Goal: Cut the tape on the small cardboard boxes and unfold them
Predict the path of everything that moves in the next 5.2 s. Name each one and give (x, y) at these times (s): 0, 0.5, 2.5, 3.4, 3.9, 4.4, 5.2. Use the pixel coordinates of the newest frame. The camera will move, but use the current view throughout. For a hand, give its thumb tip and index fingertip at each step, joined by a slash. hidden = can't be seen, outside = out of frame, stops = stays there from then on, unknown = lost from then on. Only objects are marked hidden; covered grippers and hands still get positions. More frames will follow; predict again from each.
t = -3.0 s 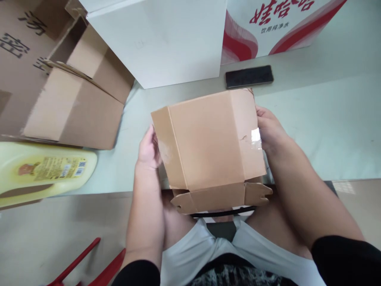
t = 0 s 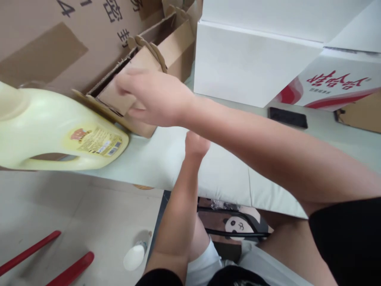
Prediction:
small brown cardboard box: (125, 94) (150, 96) (252, 154) (237, 144) (239, 110) (236, 140) (239, 140)
right hand: (137, 103)/(129, 103) (163, 116)/(162, 119) (320, 162)/(380, 137) (335, 150)/(313, 135) (313, 164)/(306, 125) (303, 162)/(288, 146) (280, 154)/(269, 145)

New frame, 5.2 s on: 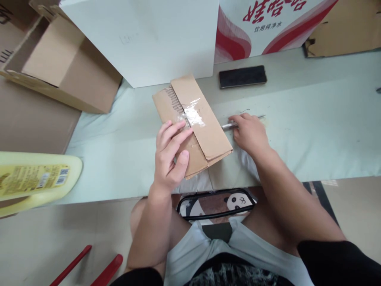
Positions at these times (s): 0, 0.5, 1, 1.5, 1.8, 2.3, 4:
silver utility knife: (238, 123) (282, 98) (246, 136) (233, 147) (227, 146) (228, 145) (298, 103)
left hand: (188, 151)/(195, 131) (188, 151)/(196, 130) (206, 157)/(206, 131) (208, 157)/(202, 128) (207, 157)/(202, 127) (207, 157)/(202, 128) (197, 159)/(198, 132)
right hand: (238, 127)/(229, 120) (271, 98)/(271, 98) (229, 145)/(218, 130) (216, 143)/(212, 137) (214, 142)/(205, 140) (215, 141)/(208, 139) (229, 130)/(231, 113)

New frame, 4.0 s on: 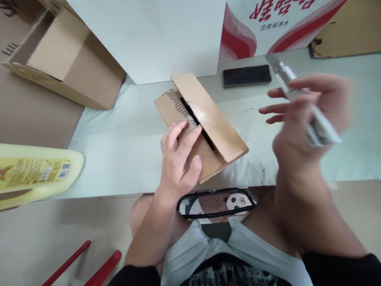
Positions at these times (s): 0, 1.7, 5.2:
small brown cardboard box: (199, 129) (200, 114) (201, 145)
right hand: (233, 128)/(236, 111) (219, 135)/(222, 112) unknown

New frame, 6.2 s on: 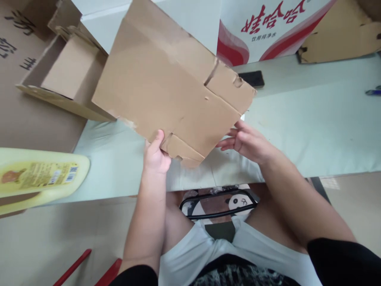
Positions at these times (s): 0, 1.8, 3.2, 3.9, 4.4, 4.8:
small brown cardboard box: (173, 83) (342, 35) stops
small brown cardboard box: (68, 78) (68, 78) (96, 101) (200, 105) stops
left hand: (164, 128)/(160, 121) (194, 138)/(194, 141) (157, 137)/(161, 143) (181, 145)/(184, 149) (186, 148)/(189, 149) (189, 147)/(188, 148)
right hand: (236, 130)/(221, 124) (349, 19)/(326, 40) (117, 110)/(109, 114) (240, 158)/(238, 146) (224, 160)/(221, 157) (224, 160)/(220, 157)

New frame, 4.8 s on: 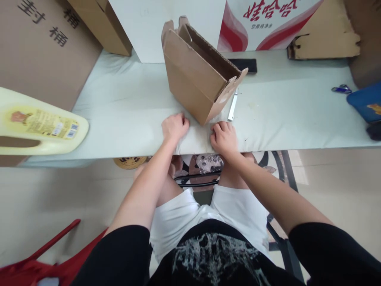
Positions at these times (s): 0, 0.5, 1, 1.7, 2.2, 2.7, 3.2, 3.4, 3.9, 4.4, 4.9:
small brown cardboard box: (199, 75) (199, 75) (195, 78) (216, 121) (220, 118) (219, 113) (216, 121) (217, 121) (209, 110) (211, 112) (205, 116)
left hand: (185, 120)/(183, 123) (184, 120)/(183, 123) (185, 120)/(184, 124) (163, 115)/(170, 101) (188, 120)/(195, 109) (194, 115)/(194, 108) (191, 111)/(197, 106) (214, 128)/(212, 107) (203, 133)/(196, 91) (192, 115)/(200, 121) (191, 88)/(189, 74)
right hand: (214, 134)/(211, 132) (213, 135)/(211, 133) (207, 91)/(215, 68) (250, 141)/(249, 143) (257, 106)/(249, 92) (244, 106)/(258, 74) (242, 124)/(237, 119) (242, 122)/(236, 119) (240, 135)/(240, 117) (224, 145)/(225, 119) (202, 150)/(197, 137)

